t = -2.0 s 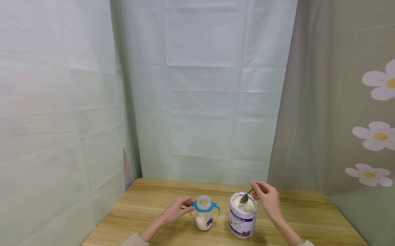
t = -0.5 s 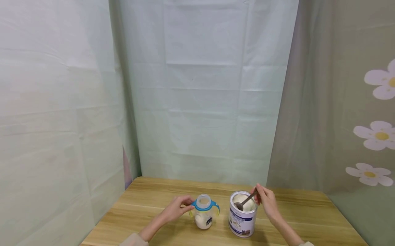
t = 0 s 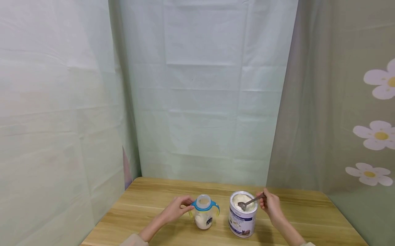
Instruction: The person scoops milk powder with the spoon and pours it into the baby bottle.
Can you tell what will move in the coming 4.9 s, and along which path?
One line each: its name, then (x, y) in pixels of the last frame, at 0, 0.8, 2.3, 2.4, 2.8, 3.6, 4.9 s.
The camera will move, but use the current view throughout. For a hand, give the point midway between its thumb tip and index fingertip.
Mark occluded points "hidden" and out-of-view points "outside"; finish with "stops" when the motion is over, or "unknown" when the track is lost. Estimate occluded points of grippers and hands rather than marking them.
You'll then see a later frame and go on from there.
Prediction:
metal spoon: (249, 202) (251, 199) (247, 194) (247, 193) (245, 193) (242, 190) (233, 188)
right hand: (255, 193) (260, 196) (256, 189) (256, 189) (254, 189) (251, 186) (242, 185)

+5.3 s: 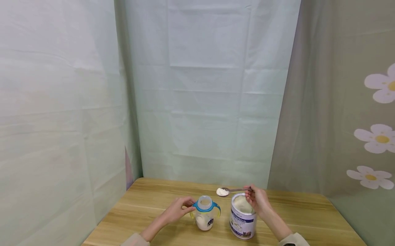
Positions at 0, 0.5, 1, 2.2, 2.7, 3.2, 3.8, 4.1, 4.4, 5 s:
metal spoon: (232, 191) (229, 191) (226, 192) (218, 193) (214, 196) (208, 199) (211, 199) (214, 197) (216, 195) (222, 193)
right hand: (241, 187) (238, 187) (234, 187) (224, 187) (216, 188) (205, 198) (211, 195) (215, 191) (221, 187) (229, 185)

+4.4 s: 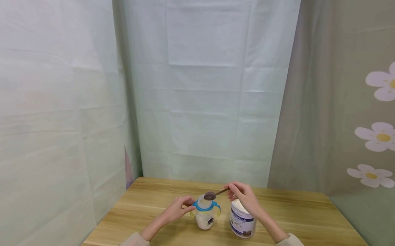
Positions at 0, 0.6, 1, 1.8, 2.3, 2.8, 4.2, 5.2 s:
metal spoon: (215, 195) (221, 192) (227, 191) (237, 190) (242, 191) (246, 191) (245, 203) (250, 199)
right hand: (220, 187) (228, 185) (235, 184) (244, 183) (249, 181) (253, 181) (244, 193) (260, 194)

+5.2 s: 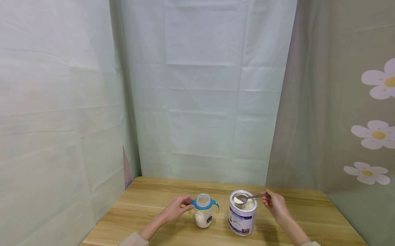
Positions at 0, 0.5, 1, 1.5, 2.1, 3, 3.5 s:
metal spoon: (249, 197) (249, 199) (246, 194) (245, 192) (241, 191) (233, 191) (228, 192)
right hand: (259, 193) (258, 195) (256, 191) (253, 189) (250, 186) (241, 185) (237, 185)

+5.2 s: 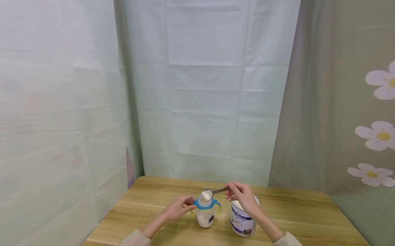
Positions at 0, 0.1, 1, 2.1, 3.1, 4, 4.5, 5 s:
metal spoon: (215, 192) (214, 193) (213, 196) (228, 190) (247, 192) (247, 202) (253, 197) (252, 195)
right hand: (220, 186) (219, 187) (217, 193) (237, 184) (250, 185) (252, 193) (262, 195) (260, 192)

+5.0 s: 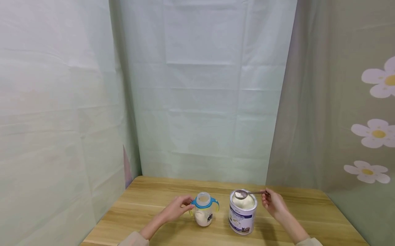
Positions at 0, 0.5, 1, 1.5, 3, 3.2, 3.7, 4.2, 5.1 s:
metal spoon: (250, 193) (246, 191) (244, 190) (240, 189) (223, 190) (221, 190) (214, 190) (212, 193) (218, 191)
right hand: (258, 191) (255, 187) (252, 184) (248, 184) (229, 184) (227, 185) (220, 185) (217, 188) (227, 185)

